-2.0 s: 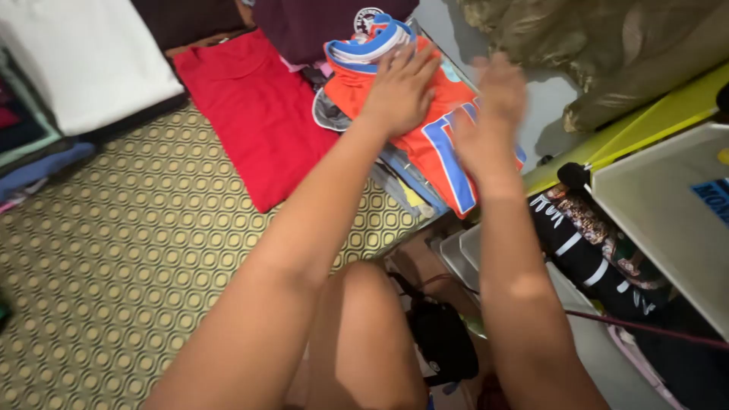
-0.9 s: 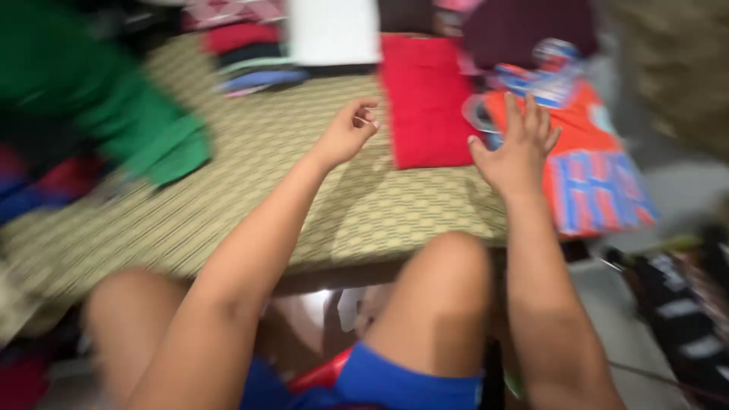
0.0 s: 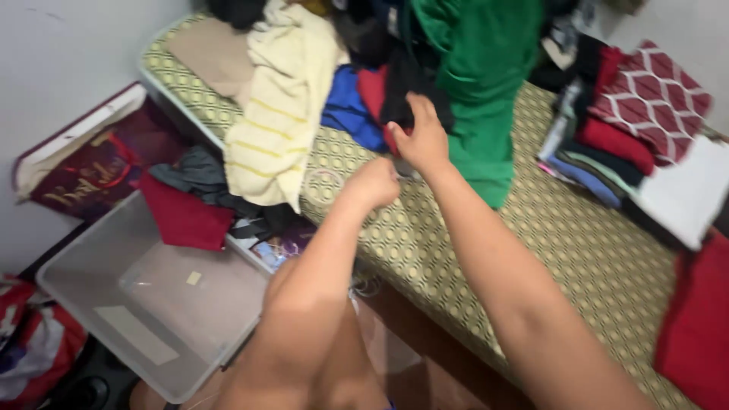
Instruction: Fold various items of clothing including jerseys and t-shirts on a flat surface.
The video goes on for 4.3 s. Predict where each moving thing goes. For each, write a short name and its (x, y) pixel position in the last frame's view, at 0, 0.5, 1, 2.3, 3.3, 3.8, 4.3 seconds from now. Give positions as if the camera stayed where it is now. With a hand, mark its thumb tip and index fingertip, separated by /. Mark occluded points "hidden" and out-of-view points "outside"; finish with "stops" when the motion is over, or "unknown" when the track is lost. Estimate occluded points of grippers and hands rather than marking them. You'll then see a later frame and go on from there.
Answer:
black t-shirt: (412, 89) (449, 159) hidden (555, 193) (608, 248) (561, 232) (533, 239)
green hoodie: (484, 74) (484, 74) (505, 135) (480, 73) (501, 117) stops
left hand: (392, 181)/(391, 178) (414, 169)/(413, 108) (484, 206)/(494, 154) (520, 31)/(520, 7) (551, 123)/(555, 113) (515, 291)/(528, 267) (451, 204)/(454, 197)
right hand: (397, 124)/(410, 104) (452, 204)/(464, 214) unknown

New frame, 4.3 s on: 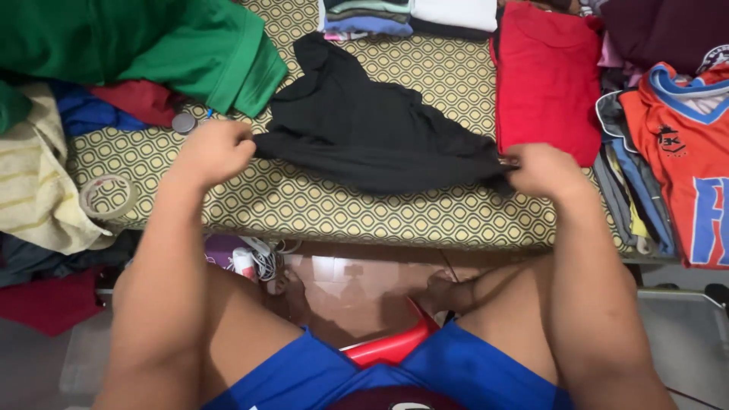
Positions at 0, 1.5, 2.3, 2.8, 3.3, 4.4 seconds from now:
black t-shirt: (376, 131) (384, 130) (389, 150) (388, 46) (396, 151) (385, 142)
left hand: (251, 152)/(254, 143) (235, 197)/(249, 158) (249, 218)/(257, 196) (168, 40)/(151, 18) (241, 231)/(256, 219) (255, 131)/(259, 122)
right hand: (516, 177)/(508, 161) (493, 168)/(488, 140) (512, 236)/(506, 224) (665, 79)/(657, 64) (561, 234)/(552, 222) (523, 157)/(527, 151)

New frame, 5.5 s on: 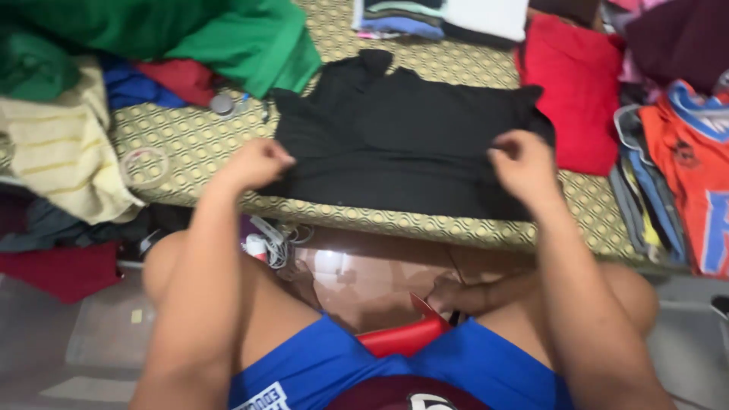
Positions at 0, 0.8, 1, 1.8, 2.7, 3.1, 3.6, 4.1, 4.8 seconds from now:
black t-shirt: (410, 142) (421, 138) (418, 138) (420, 141) (427, 139) (422, 136) (411, 149) (422, 156) (420, 161)
left hand: (288, 163)/(281, 163) (273, 126)/(292, 152) (290, 127)/(292, 151) (298, 150)/(282, 126) (360, 58)/(354, 32) (320, 29)/(310, 15) (305, 141)/(295, 115) (301, 173)/(309, 161) (306, 139)/(299, 151)
right hand: (489, 157)/(500, 145) (317, 172)/(314, 158) (329, 155)/(326, 149) (349, 161)/(361, 147) (523, 96)/(539, 73) (561, 78)/(570, 74) (558, 151)/(561, 142) (538, 176)/(538, 159) (332, 166)/(332, 157)

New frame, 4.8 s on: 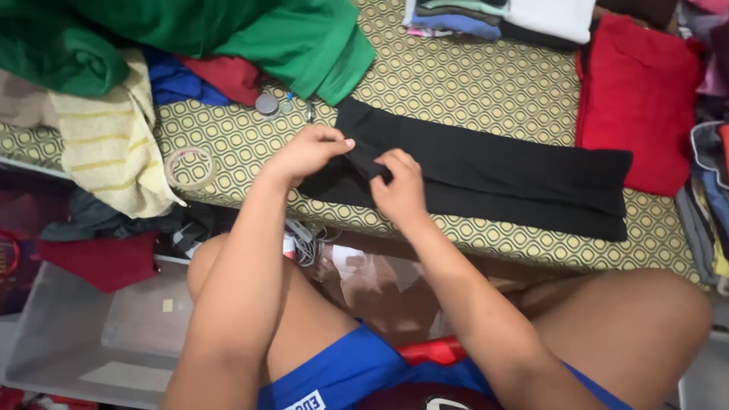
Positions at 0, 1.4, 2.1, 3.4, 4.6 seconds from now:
black t-shirt: (473, 177) (479, 175) (475, 180) (446, 161) (397, 91)
left hand: (351, 145)/(343, 156) (357, 169)/(367, 158) (356, 156)/(336, 138) (323, 105)/(323, 116) (382, 97)/(409, 118)
right hand: (376, 174)/(377, 166) (407, 172)/(410, 166) (398, 154)/(410, 140) (577, 182)/(589, 177) (438, 135)/(454, 130)

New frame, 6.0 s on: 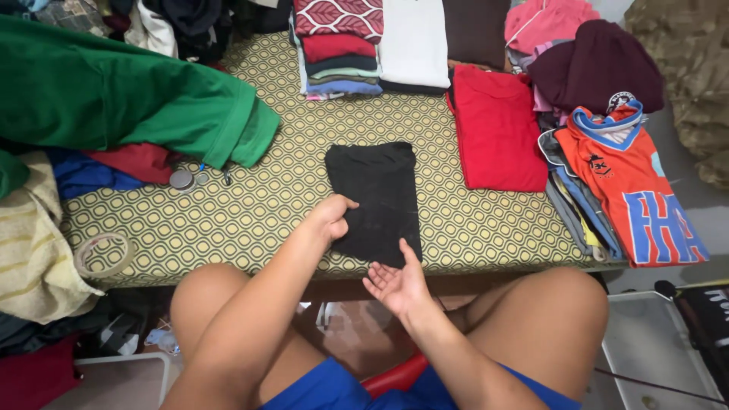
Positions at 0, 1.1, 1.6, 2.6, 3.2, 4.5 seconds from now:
black t-shirt: (376, 199) outside (344, 21) stops
green hoodie: (120, 97) (120, 97) (120, 97) outside (121, 158) (135, 149)
left hand: (358, 203)/(363, 199) (294, 148)/(315, 142) (286, 141)/(306, 138) (152, 165)/(167, 159) (77, 198)/(76, 210) (92, 181)/(55, 186)
right hand: (403, 241)/(378, 262) outside (348, 54)/(348, 68) (4, 128)/outside (156, 193)/(164, 177) (180, 189)/(179, 155)

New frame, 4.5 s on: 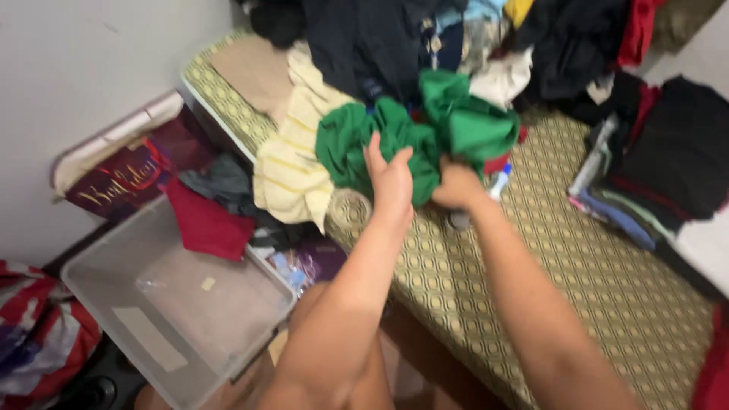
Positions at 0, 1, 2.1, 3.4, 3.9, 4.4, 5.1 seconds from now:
green hoodie: (421, 137) (463, 147) stops
dark gray collared shirt: (370, 48) (370, 38) (545, 348) (614, 326) outside outside outside
left hand: (405, 152)/(376, 135) (402, 135)/(394, 121) (561, 295)/(574, 281) (531, 214)/(530, 217) (542, 212)/(545, 215) (551, 213)/(554, 216) (549, 198)/(558, 200)
right hand: (423, 186)/(439, 159) (390, 37)/(430, 6) (660, 391)/(679, 352) (600, 375)/(598, 361) outside outside (677, 154)/(691, 151)

